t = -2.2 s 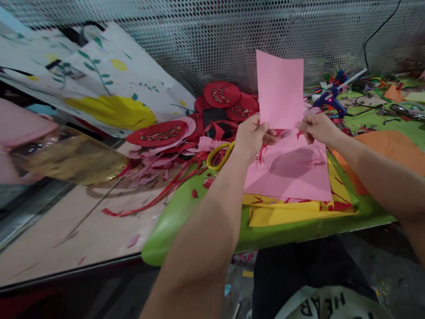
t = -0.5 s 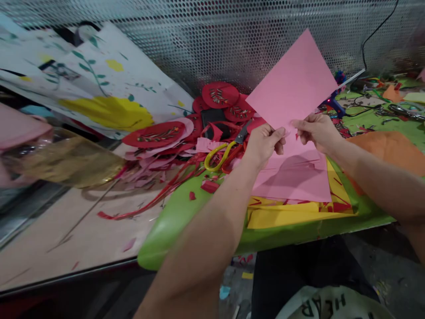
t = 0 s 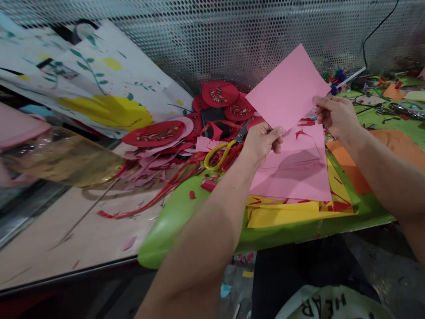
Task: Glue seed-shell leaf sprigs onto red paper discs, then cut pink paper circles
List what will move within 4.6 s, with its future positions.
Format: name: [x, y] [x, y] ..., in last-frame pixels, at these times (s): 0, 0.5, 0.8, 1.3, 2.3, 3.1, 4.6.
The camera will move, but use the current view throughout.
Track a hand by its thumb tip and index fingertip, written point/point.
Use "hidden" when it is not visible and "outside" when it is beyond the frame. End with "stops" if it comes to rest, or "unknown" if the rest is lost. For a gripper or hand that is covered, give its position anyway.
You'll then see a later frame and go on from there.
folded pink paper sheet: [290, 90] [282, 86] [295, 93] [294, 91] [278, 121] [281, 124] [283, 135]
left hand: [284, 128]/[278, 136] [283, 124]/[275, 134] [292, 128]/[284, 137] [289, 119]/[278, 137] unknown
right hand: [312, 98]/[320, 106] [337, 82]/[333, 91] [276, 136]/[286, 141] [277, 135]/[290, 144] [292, 153]/[299, 152] [290, 129]/[291, 129] [290, 128]/[289, 115]

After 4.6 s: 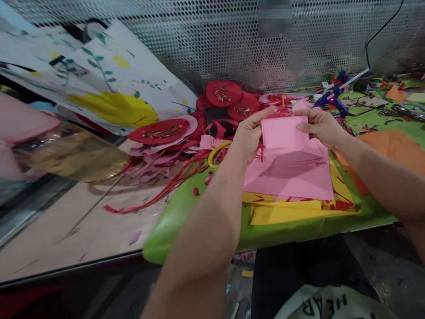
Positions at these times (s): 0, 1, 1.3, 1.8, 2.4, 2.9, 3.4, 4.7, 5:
folded pink paper sheet: [286, 135] [277, 118] [285, 108] [287, 106] [283, 102] [292, 98] [297, 102] [293, 101] [292, 103]
left hand: [273, 123]/[273, 117] [272, 112]/[270, 113] [290, 120]/[282, 123] [288, 118]/[280, 124] [285, 114]/[278, 119] [291, 121]/[284, 133] [304, 130]/[293, 141] [298, 125]/[288, 138] [303, 126]/[293, 139]
right hand: [293, 128]/[292, 115] [289, 128]/[294, 127] [292, 119]/[301, 119] [289, 118]/[300, 121] [286, 121]/[299, 134] [287, 123]/[297, 130] [286, 123]/[301, 132] [289, 114]/[295, 129] [293, 108]/[306, 123]

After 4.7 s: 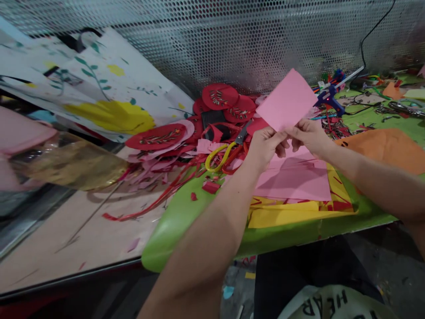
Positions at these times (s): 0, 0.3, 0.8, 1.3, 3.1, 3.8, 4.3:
folded pink paper sheet: [287, 102] [286, 104] [284, 101] [293, 108] [318, 95] [305, 103] [295, 114]
plain red paper disc: [256, 127] [256, 127] [256, 127] [256, 127] hidden [268, 108] hidden
right hand: [283, 115]/[291, 130] [287, 109]/[301, 123] [312, 89]/[308, 110] [284, 125]/[290, 132] [308, 100]/[309, 108] [294, 109]/[300, 117] [290, 124]/[291, 122]

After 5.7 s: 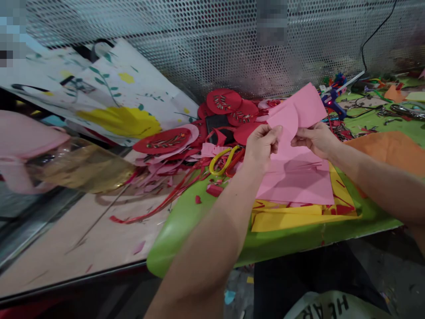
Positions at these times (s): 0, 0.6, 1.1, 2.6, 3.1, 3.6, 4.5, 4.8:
folded pink paper sheet: [307, 105] [304, 110] [303, 110] [299, 110] stops
left hand: [287, 127]/[274, 135] [286, 127]/[278, 144] [287, 122]/[279, 134] [289, 123]/[279, 133] [292, 131]/[286, 134] stops

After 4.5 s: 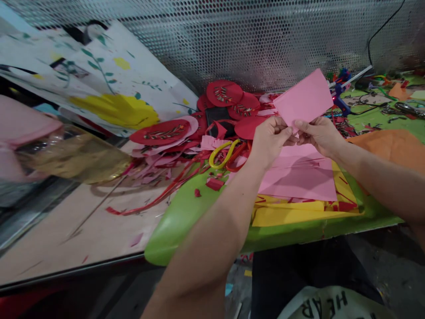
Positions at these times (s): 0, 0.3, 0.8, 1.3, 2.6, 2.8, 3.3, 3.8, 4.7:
folded pink paper sheet: [303, 100] [303, 101] [299, 98] [296, 95] [302, 103] [300, 103] [281, 99] [305, 100] [295, 109]
rounded pink paper template: [291, 113] [290, 112] [287, 112] [285, 109] [289, 121] [288, 120] [291, 141] stops
left hand: [294, 129]/[288, 128] [294, 122]/[289, 130] [293, 115]/[282, 129] [289, 115]/[280, 127] [285, 111]/[278, 122] [282, 112]/[278, 118] [261, 105]/[258, 113] [286, 112]/[280, 115] [282, 121]/[282, 120]
right hand: [289, 120]/[298, 131] [288, 124]/[296, 132] [293, 113]/[298, 127] [296, 107]/[299, 122] [288, 119]/[298, 131] [289, 122]/[297, 131] [293, 128]/[295, 119] [294, 117]/[301, 128] [295, 117]/[302, 112]

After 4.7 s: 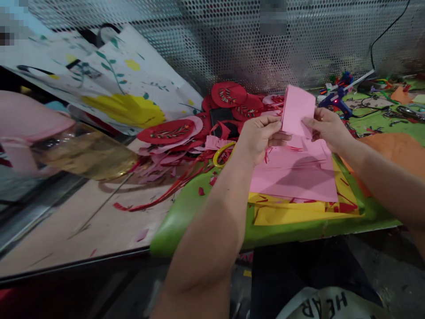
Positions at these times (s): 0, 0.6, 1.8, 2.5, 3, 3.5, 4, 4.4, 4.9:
folded pink paper sheet: [298, 112] [300, 109] [294, 99] [290, 100] [288, 100] [285, 93] [288, 94] [294, 103] [300, 97]
left hand: [285, 122]/[286, 122] [294, 123]/[289, 124] [286, 120]/[281, 118] [279, 121]/[278, 118] [283, 122]/[280, 121] [282, 121]/[277, 121] [283, 121]/[278, 120] [283, 125]/[279, 122] [283, 111]/[279, 120]
right hand: [298, 119]/[304, 115] [298, 127]/[293, 131] unknown

